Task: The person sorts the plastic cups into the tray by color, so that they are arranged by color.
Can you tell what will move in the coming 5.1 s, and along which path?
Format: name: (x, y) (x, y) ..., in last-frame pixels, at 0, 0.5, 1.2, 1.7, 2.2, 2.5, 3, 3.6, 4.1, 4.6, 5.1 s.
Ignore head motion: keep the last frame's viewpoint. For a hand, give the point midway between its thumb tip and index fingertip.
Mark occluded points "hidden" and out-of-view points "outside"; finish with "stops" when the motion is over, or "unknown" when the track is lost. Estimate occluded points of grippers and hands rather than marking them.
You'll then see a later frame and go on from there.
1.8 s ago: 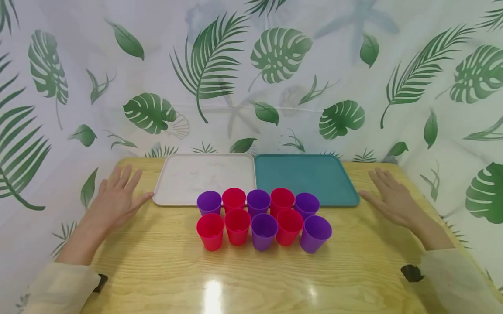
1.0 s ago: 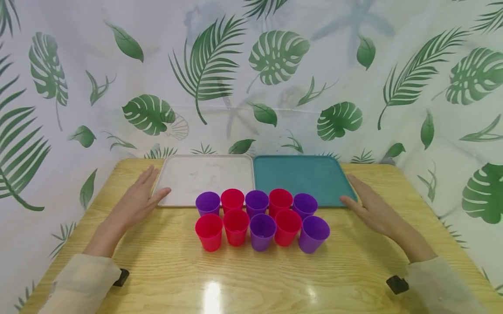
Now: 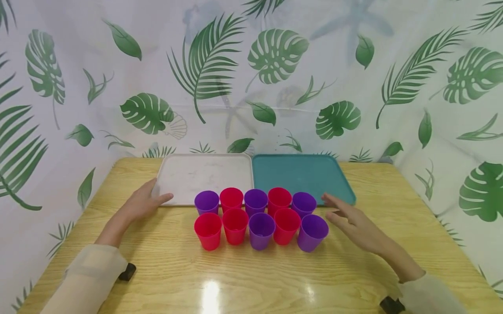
purple plastic cup: (312, 233) (312, 233) (312, 233) (317, 234) (337, 213) (346, 195) (351, 165) (346, 151) (339, 147) (333, 152) (329, 158)
right hand: (326, 199) (319, 211) (314, 222) (317, 223) (338, 206) (347, 187) (352, 159) (346, 145) (339, 142) (333, 148) (331, 152)

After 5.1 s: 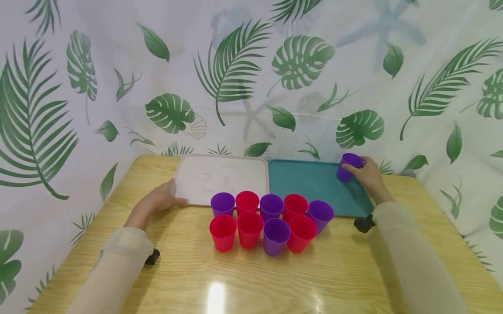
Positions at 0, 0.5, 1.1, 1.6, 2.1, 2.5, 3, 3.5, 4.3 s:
purple plastic cup: (320, 215) (320, 215) (320, 215) (320, 215) (320, 215) (320, 215) (320, 215) (326, 217) (339, 204)
right hand: (350, 161) (364, 158) (368, 168) (339, 188) (326, 202) (323, 204) (320, 208) (327, 210) (339, 195)

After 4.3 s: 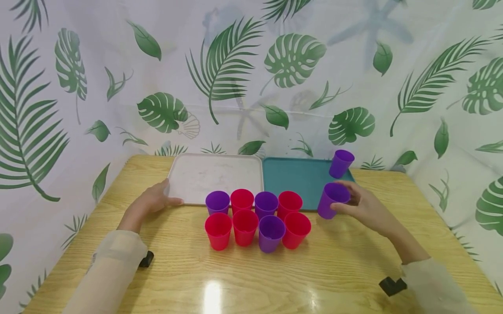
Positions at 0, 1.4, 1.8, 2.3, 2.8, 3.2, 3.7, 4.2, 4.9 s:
purple plastic cup: (332, 200) (327, 168) (324, 163) (320, 158) (315, 159) stops
right hand: (332, 192) (329, 161) (325, 157) (323, 151) (317, 153) (317, 154) (318, 153) (319, 147) (293, 165)

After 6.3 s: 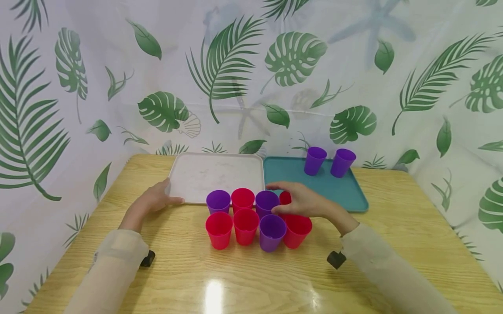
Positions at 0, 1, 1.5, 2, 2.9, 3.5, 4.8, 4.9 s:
purple plastic cup: (266, 202) (268, 199) (271, 181) (286, 148) (288, 150) (285, 160) stops
right hand: (276, 196) (274, 193) (281, 173) (294, 143) (294, 145) (290, 153) (292, 158) (290, 163)

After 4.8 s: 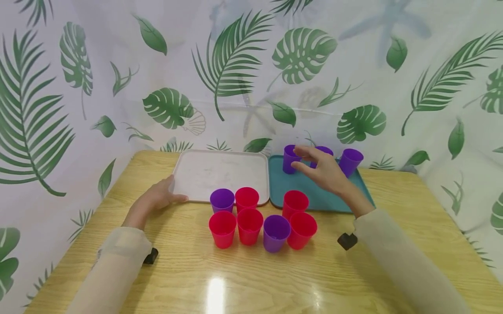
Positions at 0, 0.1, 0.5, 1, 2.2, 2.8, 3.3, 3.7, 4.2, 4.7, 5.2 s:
purple plastic cup: (276, 233) (276, 233) (276, 233) (276, 233) (276, 234) (282, 218) (287, 186) (290, 166) (302, 158) (311, 163) (307, 174)
right hand: (298, 157) (296, 162) (290, 188) (285, 214) (281, 224) (288, 209) (294, 177) (298, 157) (308, 149) (316, 153) (311, 164)

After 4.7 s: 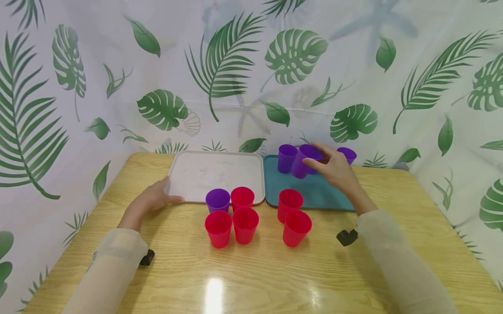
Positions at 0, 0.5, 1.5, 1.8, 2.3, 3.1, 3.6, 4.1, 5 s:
purple plastic cup: (304, 161) (300, 172) (290, 172) (289, 172) stops
right hand: (310, 152) (305, 163) (296, 166) (298, 164) (306, 155) (267, 158) (243, 171) (233, 188) (229, 193)

